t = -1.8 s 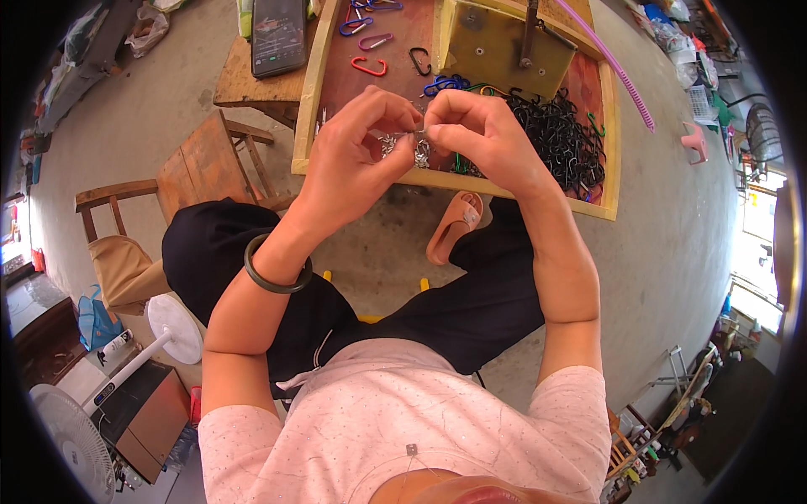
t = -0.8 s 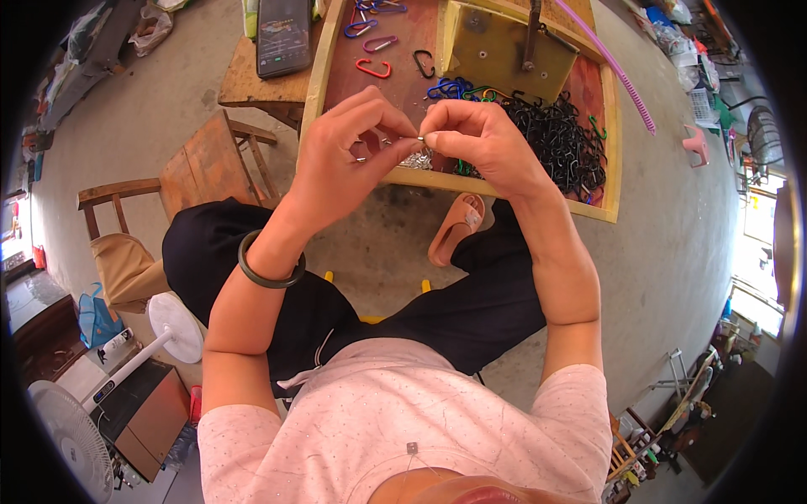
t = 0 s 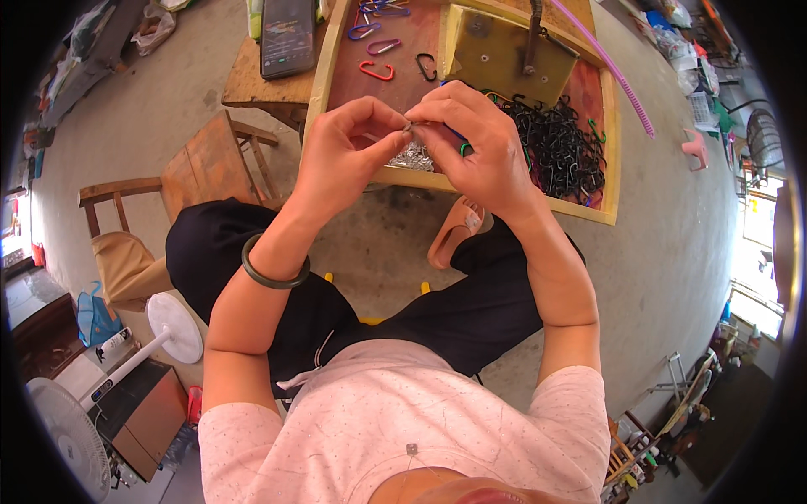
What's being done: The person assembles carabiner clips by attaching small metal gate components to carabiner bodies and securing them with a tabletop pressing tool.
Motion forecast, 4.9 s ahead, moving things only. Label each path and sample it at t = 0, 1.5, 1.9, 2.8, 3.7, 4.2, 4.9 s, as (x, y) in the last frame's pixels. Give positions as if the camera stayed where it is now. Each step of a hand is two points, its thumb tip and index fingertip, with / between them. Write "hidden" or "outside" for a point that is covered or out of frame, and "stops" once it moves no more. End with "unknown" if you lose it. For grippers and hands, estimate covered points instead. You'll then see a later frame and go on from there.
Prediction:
small silver gate: (409, 126) (478, 18) (478, 18) (478, 18) hidden hidden hidden
blue carabiner body: hidden (455, 126) (447, 122) (471, 50) (489, 23) (481, 18) hidden
left hand: (404, 136)/(401, 130) (319, 80)/(323, 79) (325, 93)/(329, 90) (463, 64)/(451, 67) (472, 15)/(456, 24) (471, 21)/(455, 24) (469, 34)/(444, 46)
right hand: (424, 126)/(415, 114) (435, 78)/(439, 73) (463, 131)/(469, 126) (475, 65)/(477, 36) (482, 36)/outside unknown

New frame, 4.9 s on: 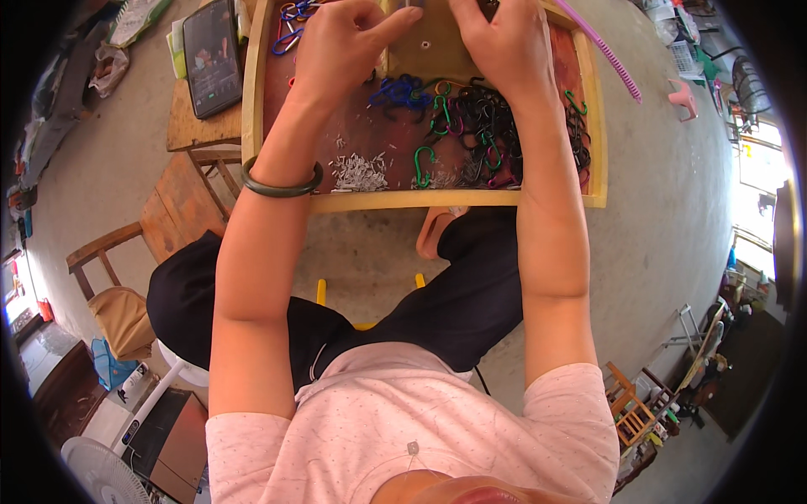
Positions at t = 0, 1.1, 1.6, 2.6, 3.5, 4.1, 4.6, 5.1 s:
left hand: (408, 17)/(382, 36) (392, 15)/outside (386, 13)/outside (391, 12)/outside (392, 9)/outside (393, 12)/outside stops
right hand: outside (433, 4)/outside (430, 7)/outside (388, 98)/(384, 92) outside outside outside outside

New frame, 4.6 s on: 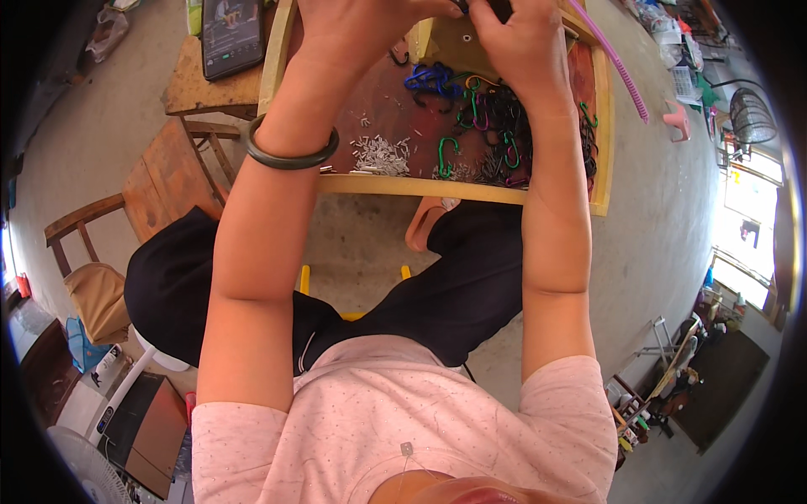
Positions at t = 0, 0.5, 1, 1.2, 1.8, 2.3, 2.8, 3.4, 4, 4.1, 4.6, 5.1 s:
small silver gate: hidden hidden hidden outside (433, 12) hidden hidden hidden hidden hidden hidden hidden
blue carabiner body: (463, 3) outside outside outside (437, 8) (241, 33) hidden hidden hidden hidden hidden hidden
small silver gate: hidden hidden hidden hidden hidden hidden hidden (387, 103) (390, 117) (382, 121) (399, 137) (420, 147)
left hand: outside outside (443, 3)/outside outside (421, 10)/(402, 1) outside (279, 83)/(282, 75) (360, 122)/(360, 100) (383, 129)/(382, 113) (382, 130)/(380, 115) (394, 144)/(391, 131) (412, 155)/(409, 145)
right hand: outside outside outside outside outside (407, 53)/(408, 45) (315, 140)/(312, 129) (401, 95)/(393, 87) (492, 136)/(492, 129) (504, 145)/(506, 138) (481, 159)/(484, 152) (470, 140)/(466, 130)

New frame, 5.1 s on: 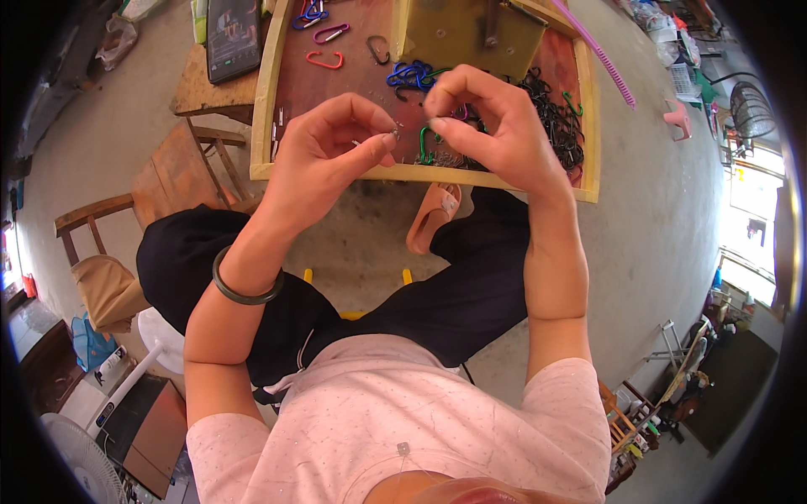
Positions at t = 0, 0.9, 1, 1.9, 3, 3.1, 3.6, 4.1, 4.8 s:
small silver gate: (395, 131) (397, 129) (394, 129) hidden (351, 98) (348, 97) (366, 110) (360, 117) (353, 104)
left hand: (387, 138)/(385, 130) (389, 140)/(388, 131) (388, 139)/(389, 132) (354, 119)/(347, 116) (344, 104)/(346, 96) (346, 102)/(343, 97) (349, 118)/(346, 111) (341, 120)/(342, 113) (352, 117)/(347, 114)
right hand: (441, 123)/(437, 113) (411, 130)/(406, 121) (407, 131)/(402, 122) (399, 117)/(400, 116) (359, 87)/(349, 86) (357, 90)/(351, 89) (371, 112)/(372, 115) (371, 117)/(373, 119) (370, 106)/(362, 89)

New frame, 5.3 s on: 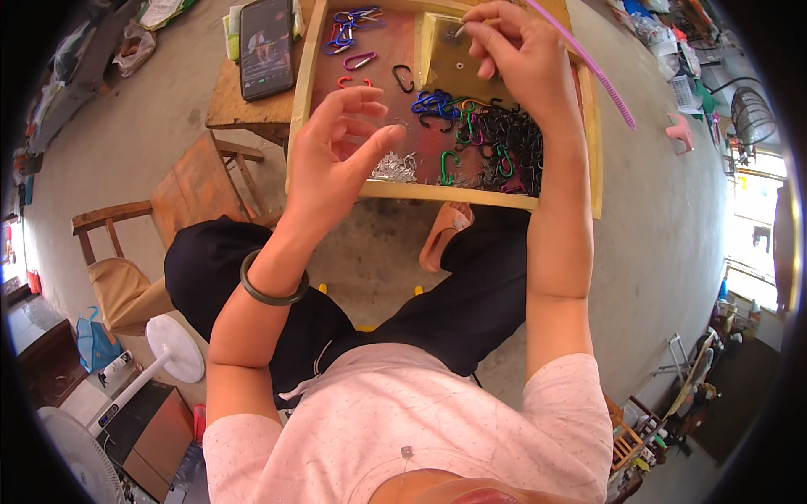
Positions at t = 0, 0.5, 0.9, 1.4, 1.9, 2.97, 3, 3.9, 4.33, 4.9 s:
left hand: (399, 127)/(383, 100) (374, 118)/(366, 102) (366, 121)/(360, 104) (313, 97)/(314, 87) (289, 107)/(296, 101) (350, 119)/(352, 114) (352, 119)/(353, 114) (349, 122)/(355, 118) (340, 131)/(344, 127) (344, 130)/(350, 128)
right hand: (469, 32)/(461, 29) (463, 16)/(458, 22) (462, 12)/(456, 18) (434, 27)/(431, 23) (448, 90)/(449, 88) (473, 135)/(467, 134) (472, 135)/(467, 134) (522, 109)/(523, 96) (593, 162)/(594, 168) (576, 194)/(576, 194)

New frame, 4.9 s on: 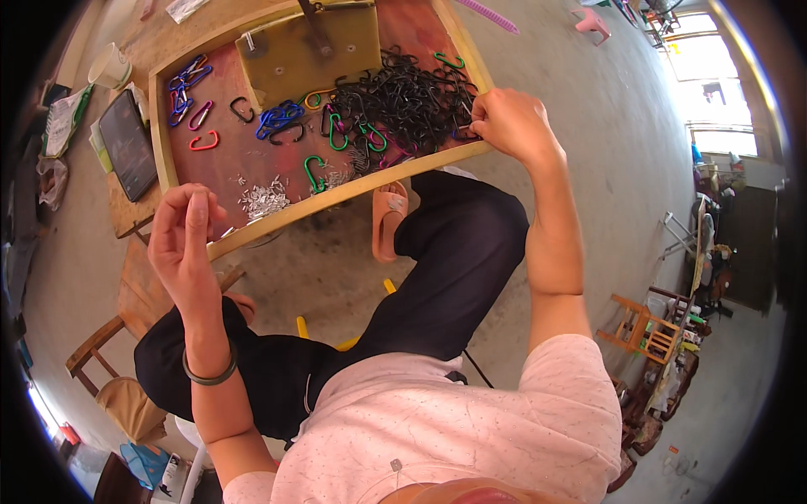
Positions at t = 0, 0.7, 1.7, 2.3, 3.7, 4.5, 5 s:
blue carabiner with silver gate: (468, 131) (474, 102) (202, 72) stops
blue carabiner body: hidden hidden hidden (264, 129) (259, 81) (254, 97) (249, 97)
left hand: (195, 196)/(202, 190) (166, 200)/(178, 193) (144, 224)/(152, 215) (165, 198)/(171, 191) (253, 109)/(254, 103) (248, 107)/(245, 102) (249, 110)/(246, 95)
right hand: (481, 126)/(482, 126) (495, 98)/(497, 92) (354, 81)/(356, 68) (260, 119)/(259, 111) (275, 91)/(267, 87) stops

